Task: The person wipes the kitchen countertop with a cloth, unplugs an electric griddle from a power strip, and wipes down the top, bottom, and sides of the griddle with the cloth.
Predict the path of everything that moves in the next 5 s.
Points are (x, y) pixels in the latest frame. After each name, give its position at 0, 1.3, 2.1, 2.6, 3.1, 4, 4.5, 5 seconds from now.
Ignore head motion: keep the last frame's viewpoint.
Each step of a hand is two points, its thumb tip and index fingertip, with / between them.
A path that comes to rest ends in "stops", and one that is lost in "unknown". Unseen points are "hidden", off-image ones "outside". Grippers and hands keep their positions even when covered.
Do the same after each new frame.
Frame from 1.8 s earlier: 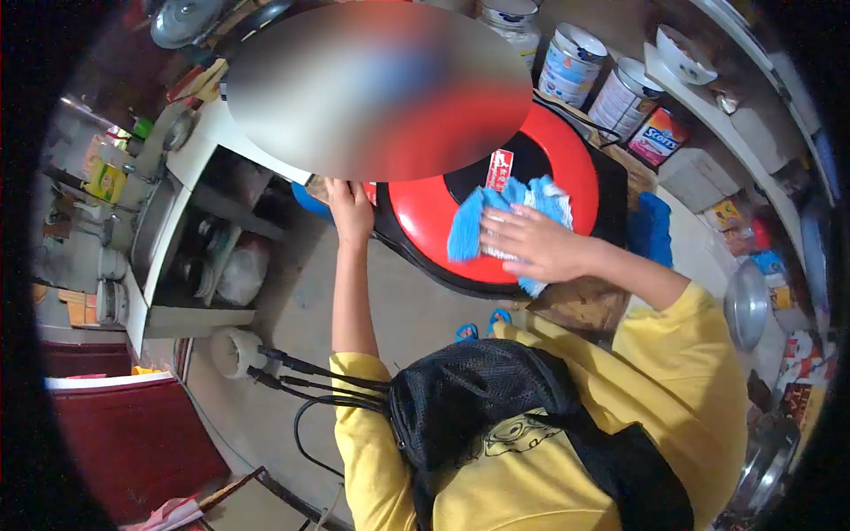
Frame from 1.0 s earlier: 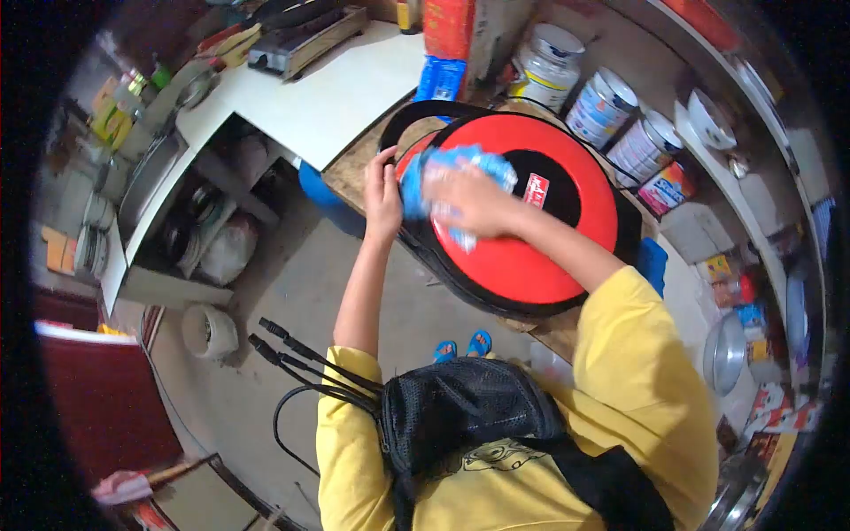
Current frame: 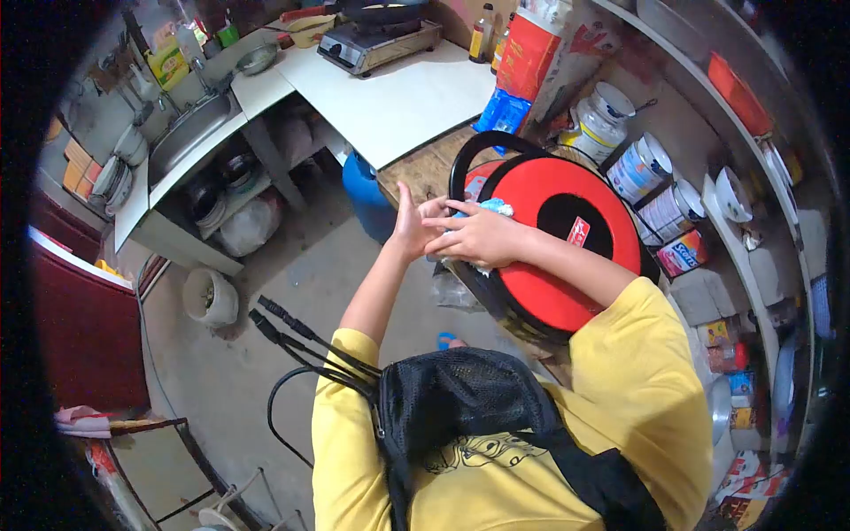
blue and white fluffy cloth: (489, 212) (478, 181) (518, 315) (616, 348) (639, 325) (605, 348) (635, 294) (634, 288)
left hand: (394, 180)/(465, 194) (446, 144)/(464, 163) (485, 141)/(490, 155) (490, 173)/(500, 141) (538, 254)/(555, 214) (647, 279)/(656, 251) (638, 267)/(646, 239) (645, 293)/(655, 264)
right hand: (460, 254)/(437, 251) (434, 203)/(440, 200) (492, 332)/(493, 323) (597, 344)/(610, 339) (657, 323)/(646, 303) (617, 339)/(609, 333) (629, 302)/(627, 288) (628, 304)/(628, 293)

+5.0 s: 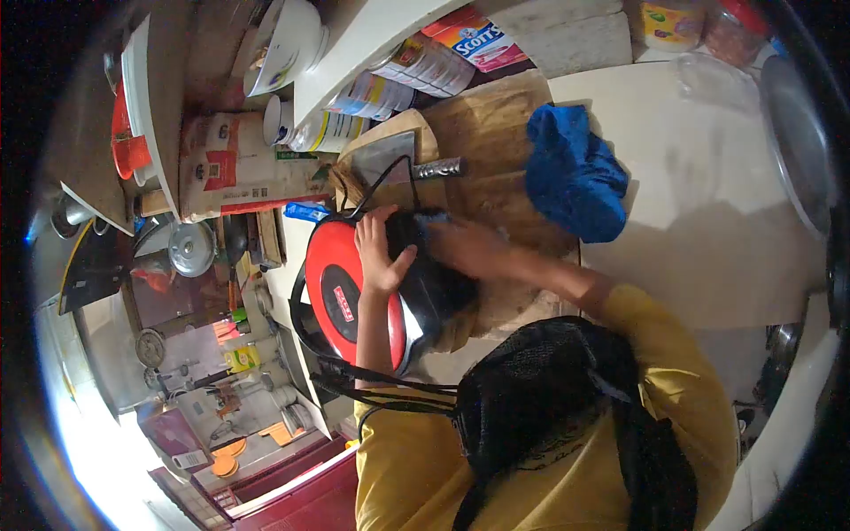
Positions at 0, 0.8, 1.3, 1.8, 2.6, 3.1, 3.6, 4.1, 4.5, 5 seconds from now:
blue and white fluffy cloth: (433, 226) (474, 272) (471, 362) (462, 359) (430, 363) (403, 364) (399, 345) (366, 338) (345, 325) (346, 333)
left hand: (415, 249)/(392, 208) (435, 278)/(412, 240) (419, 276)/(403, 256) (372, 382)/(351, 367) (366, 366)/(351, 346) (375, 371)/(356, 353) (370, 357)/(364, 354) (365, 329)/(372, 330) (348, 331)/(339, 321) (356, 340)/(348, 341)
right hand: (442, 251)/(431, 242) (466, 292)/(467, 269) (485, 329)/(469, 326) (458, 345)/(468, 322) (407, 379)/(424, 352) (377, 367)/(397, 354) (392, 349)/(410, 333) (356, 347)/(365, 341) (358, 341)/(360, 343) (380, 370)/(383, 370)

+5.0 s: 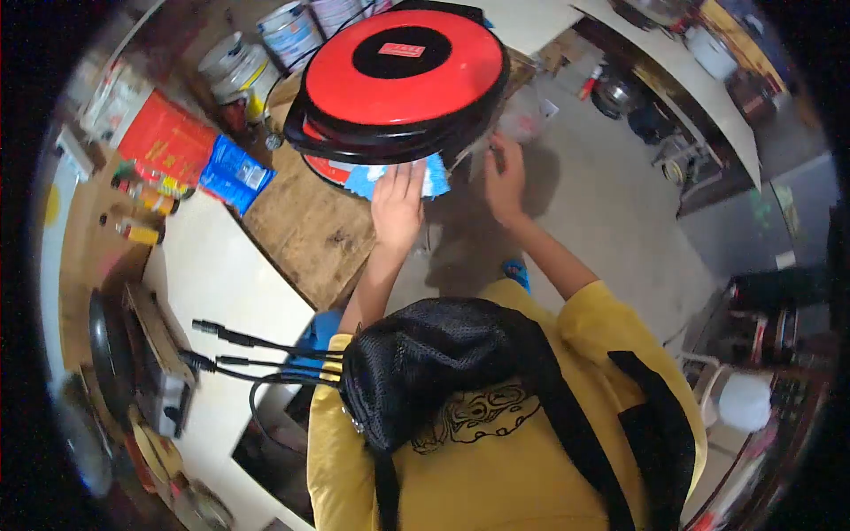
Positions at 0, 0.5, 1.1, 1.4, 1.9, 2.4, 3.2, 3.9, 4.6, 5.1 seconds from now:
blue and white fluffy cloth: (396, 178) (439, 161) (384, 175) (331, 170) (317, 129) (346, 97) (356, 120) (370, 66) (352, 66) (364, 144)
left hand: (414, 191)/(415, 158) (460, 162)/(454, 142) (379, 181)/(360, 166) (321, 175)/(304, 163) (309, 129)/(319, 123) (335, 102)/(346, 96) (354, 128)/(358, 114) (364, 65)/(378, 52) (349, 64)/(360, 52) (375, 158)/(380, 137)
right hand: (487, 152)/(491, 136) (477, 109)/(471, 104) (498, 141)/(483, 135) (454, 216)/(430, 217) (329, 179)/(294, 152) (401, 200)/(388, 161) (340, 89)/(329, 67) (373, 17)/(366, 26) (357, 50)/(366, 49) (348, 37)/(355, 41)

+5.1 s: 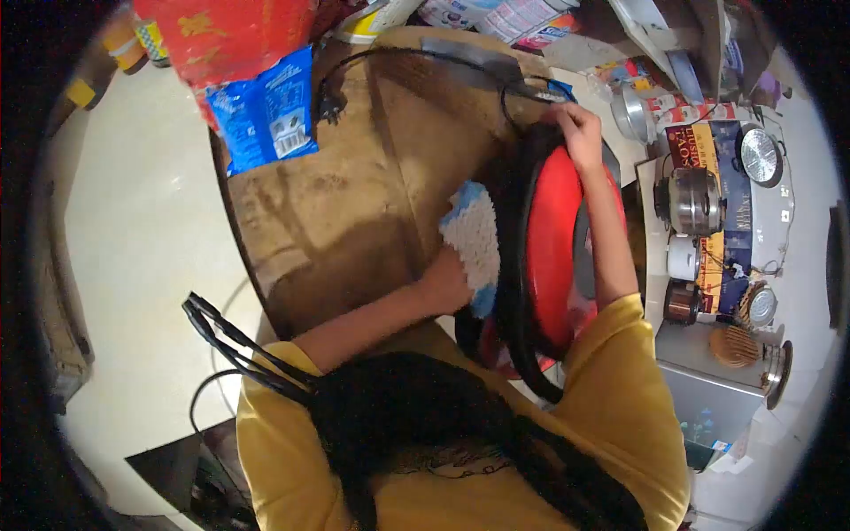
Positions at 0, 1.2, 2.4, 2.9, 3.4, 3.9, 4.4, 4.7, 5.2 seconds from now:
blue and white fluffy cloth: (473, 244) (486, 375) (609, 181) (730, 221) (788, 207) (777, 151) (756, 119) (724, 131) (737, 169)
red and black electric griddle: (542, 252) (556, 261) (685, 197) (697, 183) (734, 170) (717, 137) (714, 134) (698, 118) (696, 114)
left hand: (480, 280)/(497, 258) (485, 363)/(496, 356) (618, 186)/(634, 146) (731, 205)/(744, 181) (779, 207)/(797, 182) (772, 146)/(787, 133) (746, 127)/(769, 106) (697, 160)/(745, 128) (727, 179)/(751, 166)
right hand: (555, 109)/(550, 113) (564, 354)/(590, 348) (752, 233)/(754, 217) (760, 212)/(762, 202) (779, 177)/(772, 152) (744, 211)/(751, 146) (756, 185)/(749, 144) (751, 170)/(751, 133) (746, 159)/(749, 133)

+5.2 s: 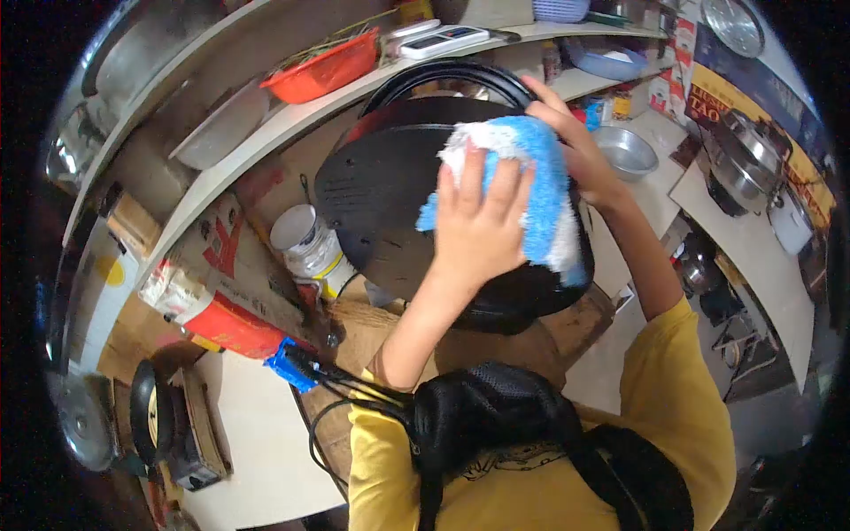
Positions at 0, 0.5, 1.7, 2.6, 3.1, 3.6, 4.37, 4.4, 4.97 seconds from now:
blue and white fluffy cloth: (513, 192) (501, 198) (332, 197) (343, 219) (342, 225) (349, 220) (431, 248) (433, 247) (444, 274)
red and black electric griddle: (452, 202) (455, 212) (458, 209) (452, 200) (437, 195) (438, 195) (427, 198) stops
left hand: (532, 214)/(517, 159) (521, 222)/(495, 167) (349, 170)/(324, 139) (357, 200)/(322, 182) (352, 212)/(319, 198) (356, 212)/(322, 199) (446, 259)/(432, 251) (434, 257)/(419, 248) (369, 265)/(337, 247)
right hand: (530, 150)/(515, 109) (522, 147)/(511, 117) (551, 159)/(533, 103) (521, 98)/(502, 69) (487, 73)/(466, 66) (510, 125)/(501, 88) (454, 266)/(451, 237) (458, 261)/(454, 236) (423, 297)/(416, 282)

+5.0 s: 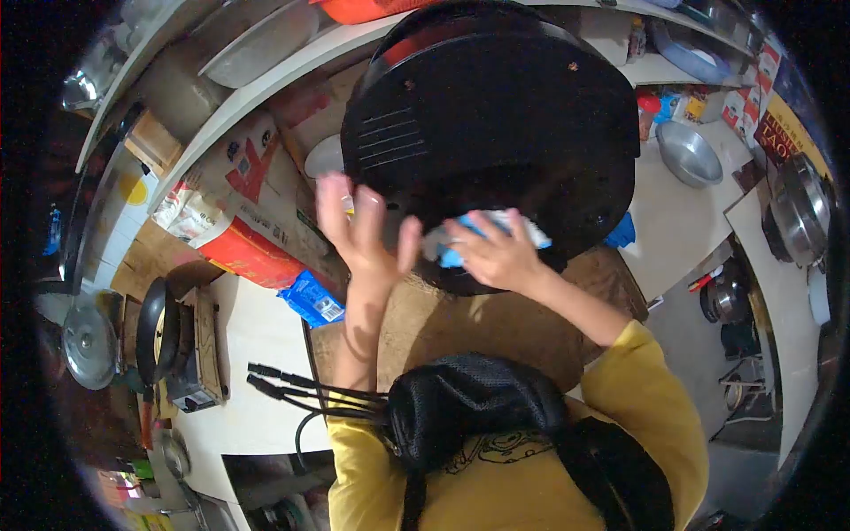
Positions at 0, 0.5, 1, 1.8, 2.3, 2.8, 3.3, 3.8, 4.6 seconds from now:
blue and white fluffy cloth: (489, 236) (450, 248) (429, 241) (561, 234) (546, 222) (547, 191) (545, 111) (475, 120) (504, 269)
left hand: (407, 213)/(372, 188) (476, 289)/(475, 254) (469, 271)/(462, 236) (510, 268)/(532, 241) (511, 269)/(533, 243) (488, 250)/(502, 225) (428, 232)/(425, 208) (420, 218)/(348, 186) (421, 292)/(403, 271)
right hand: (460, 257)/(456, 239) (434, 277)/(409, 255) (423, 264)/(396, 245) (560, 247)/(544, 231) (553, 234)/(537, 215) (553, 182)/(550, 171) (555, 60)/(571, 39) (497, 110)/(483, 70) (505, 285)/(495, 276)

